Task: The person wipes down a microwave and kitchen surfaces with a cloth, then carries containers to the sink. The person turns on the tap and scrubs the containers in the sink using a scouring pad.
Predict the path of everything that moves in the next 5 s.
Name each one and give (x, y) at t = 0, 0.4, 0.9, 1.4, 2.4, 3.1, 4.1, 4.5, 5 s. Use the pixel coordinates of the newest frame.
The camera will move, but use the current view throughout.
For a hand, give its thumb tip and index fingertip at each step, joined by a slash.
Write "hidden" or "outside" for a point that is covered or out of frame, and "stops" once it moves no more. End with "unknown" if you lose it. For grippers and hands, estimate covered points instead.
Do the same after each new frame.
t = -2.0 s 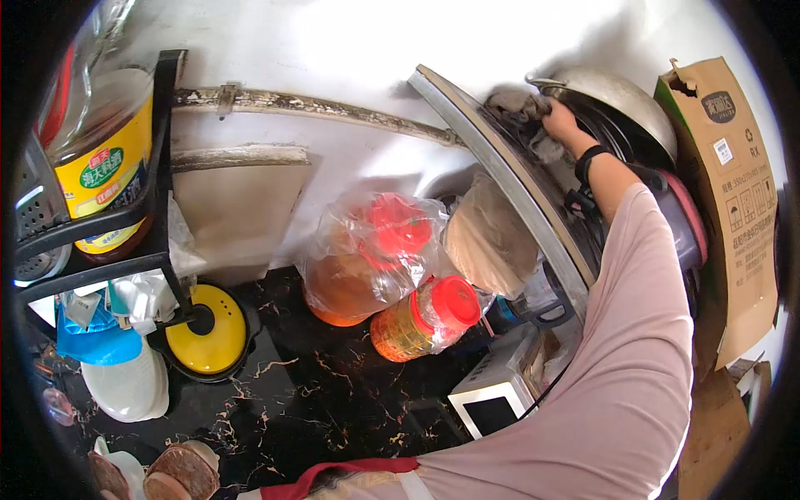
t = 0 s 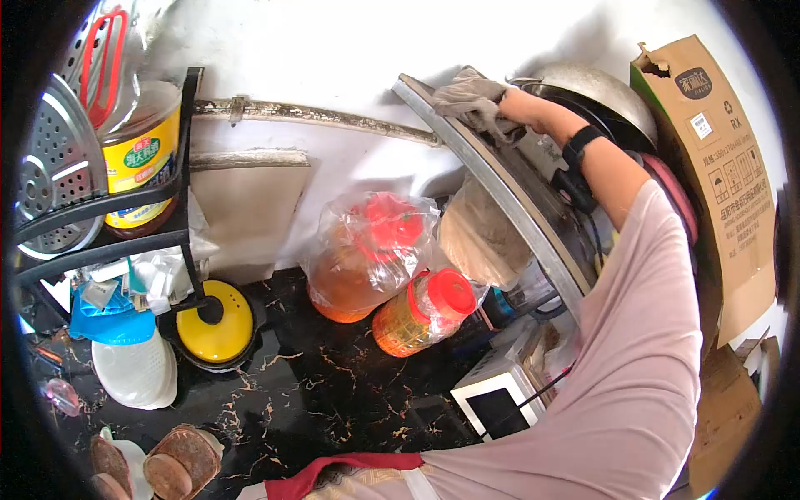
grey cleaning cloth: (472, 100) (448, 100) (521, 150) (465, 102) (513, 151) (560, 197) (459, 101) (433, 134) (335, 413)
right hand: (489, 110)/(488, 110) (444, 91)/(437, 80) (511, 136)/(526, 134) (460, 102)/(459, 88) (507, 157)/(504, 132) (533, 173)/(549, 179) (467, 101)/(449, 86) (478, 137)/(456, 120) (363, 386)/(372, 365)

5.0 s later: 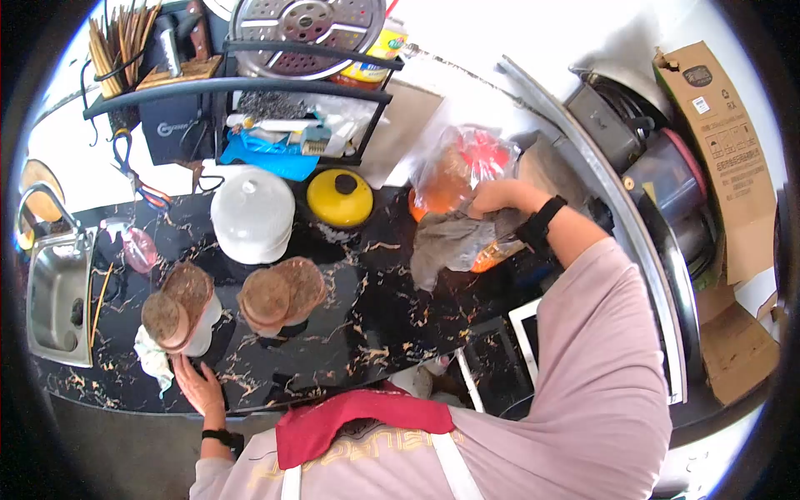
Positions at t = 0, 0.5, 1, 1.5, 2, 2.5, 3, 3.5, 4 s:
grey cleaning cloth: (450, 242) (438, 297) (402, 301) stops
clear plastic container with pink lid: (182, 310) (182, 310) (182, 310) (182, 310) (182, 310) (182, 310) (178, 307) (184, 301) (166, 297)
left hand: (200, 365)/(181, 353) (204, 371)/(188, 360) (243, 418)/(236, 410) (246, 464)/(238, 458) (174, 469)/(170, 462) (119, 414)/(111, 398) (180, 364)/(141, 305) (184, 347)/(148, 290) (153, 328)/(137, 285)
right hand: (476, 217)/(480, 211) (469, 274)/(453, 270) (416, 285)/(421, 271) (315, 311)/(316, 259) (324, 328)/(334, 311) (231, 388)/(236, 362) (199, 361)/(200, 323) (306, 326)/(327, 297) (291, 323)/(299, 296)

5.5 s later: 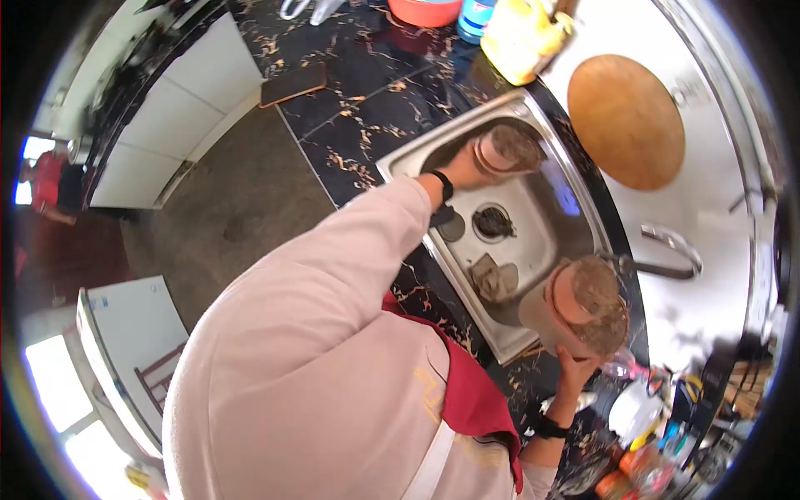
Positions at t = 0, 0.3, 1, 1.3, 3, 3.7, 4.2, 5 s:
clear plastic container with pink lid: (502, 152) (499, 158) (499, 189) stops
clear plastic container with pink lid: (575, 310) (553, 225) (552, 221) (548, 236) (550, 232) (553, 234) (545, 229) (550, 236)
left hand: (498, 182)/(485, 133) (481, 186)/(469, 172) (283, 98)/(282, 67) (293, 102)/(289, 66) outside (534, 271)/(528, 257) (537, 260)/(529, 233) (534, 253)/(540, 208)
right hand: (562, 344)/(581, 333) (542, 260)/(569, 245) (536, 243)/(564, 235) (534, 252)/(556, 252) (532, 258)/(556, 257) (543, 280)/(567, 276) (536, 263)/(569, 248) (602, 298)/(604, 300)

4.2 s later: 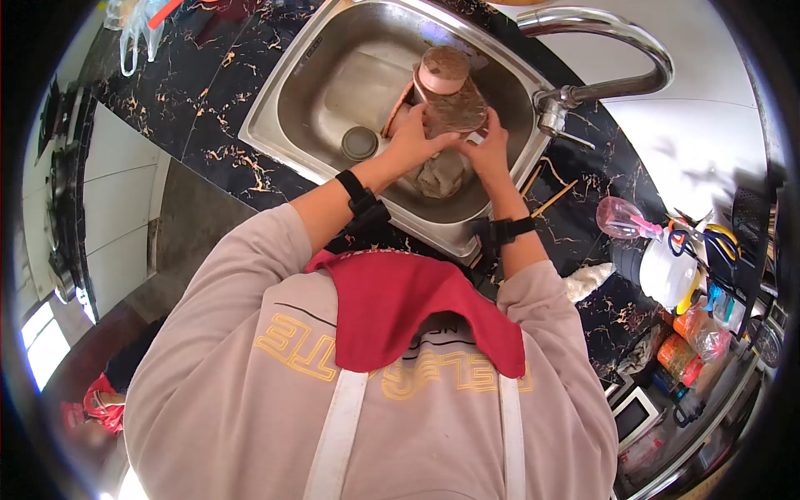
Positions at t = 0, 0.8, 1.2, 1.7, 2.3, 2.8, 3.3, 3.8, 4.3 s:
clear plastic container with pink lid: (448, 97) (452, 103) (448, 112) (445, 104) (441, 102) (453, 83) (450, 97) (448, 131) (452, 133)
left hand: (451, 136)/(433, 111) (444, 130)/(422, 78) (438, 152)/(419, 97) (443, 133)/(407, 87) (441, 133)/(399, 85) (462, 108)/(412, 61) (450, 127)/(409, 80) (413, 117)/(391, 88) (407, 77)/(403, 58)
right hand: (456, 139)/(491, 106) (556, 149)/(565, 151) (587, 135)/(582, 133) (582, 138)/(578, 136) (581, 140)/(576, 139) (581, 140)/(576, 138) (581, 140)/(576, 137) (466, 143)/(484, 132) (472, 148)/(494, 134)

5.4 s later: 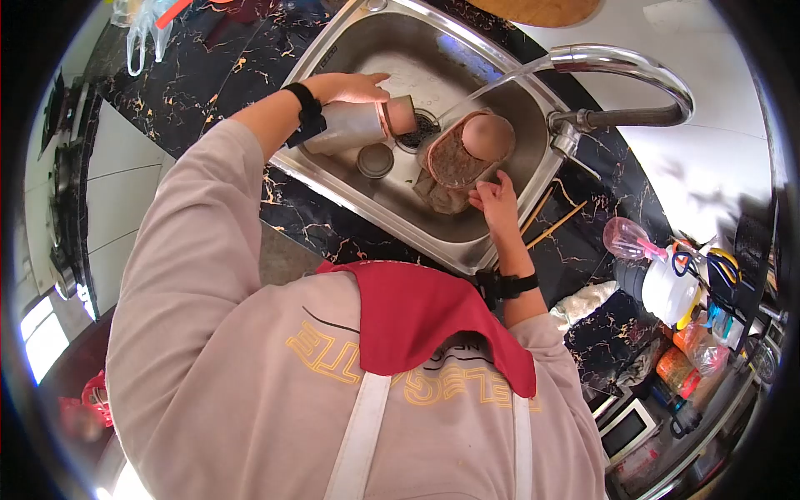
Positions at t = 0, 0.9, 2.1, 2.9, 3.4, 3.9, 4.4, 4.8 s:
clear plastic container with pink lid: (356, 124) (470, 114) (414, 132) (459, 107) (404, 106) (389, 107) (374, 110) (373, 108)
clear plastic container with pink lid: (464, 154) (472, 159) (465, 138) (472, 146) (477, 142) (482, 150) (474, 145) (474, 145)
left hand: (388, 96)/(386, 86) (456, 135)/(469, 89) (369, 161)/(391, 115) (436, 128)/(446, 79) (387, 118)/(379, 79) (369, 122)/(364, 84) (360, 142)/(343, 107) (373, 145)/(339, 105)
right hand: (481, 181)/(498, 172) (479, 192)/(495, 180) (480, 158)/(507, 139) (493, 169)/(510, 163) (487, 190)/(508, 177) (466, 215)/(465, 208) (579, 236)/(574, 237) (581, 161)/(582, 153)

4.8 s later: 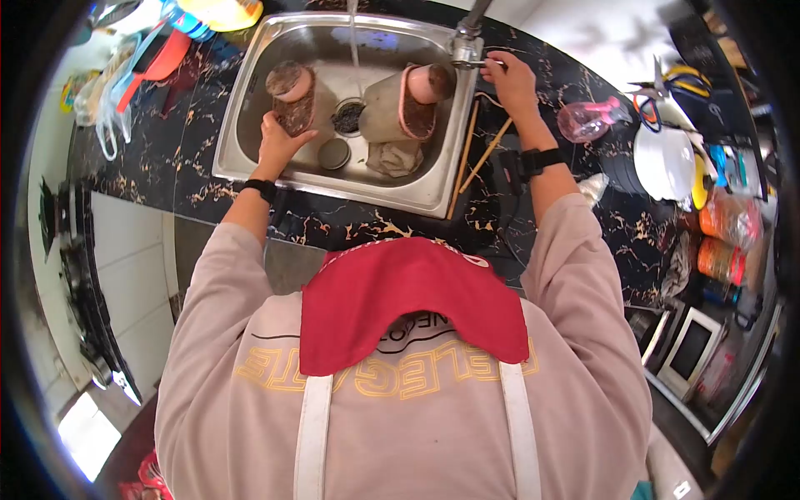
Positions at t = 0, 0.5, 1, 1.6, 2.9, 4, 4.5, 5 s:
steel wool scouring pad: (350, 117) (350, 117) (350, 117) hidden (283, 94) (305, 65) (287, 79) (309, 72)
left hand: (312, 134)/(274, 112) (305, 135)/(275, 106) (291, 133)/(267, 100) (289, 130)/(265, 99) (299, 138)/(271, 101) stops
right hand: (487, 60)/(489, 55) (487, 59)/(485, 59) (420, 68)/(430, 60) (332, 121)/(337, 115) (279, 96)/(277, 80) (293, 78)/(298, 59) (289, 87)/(283, 70) (302, 82)/(303, 64)

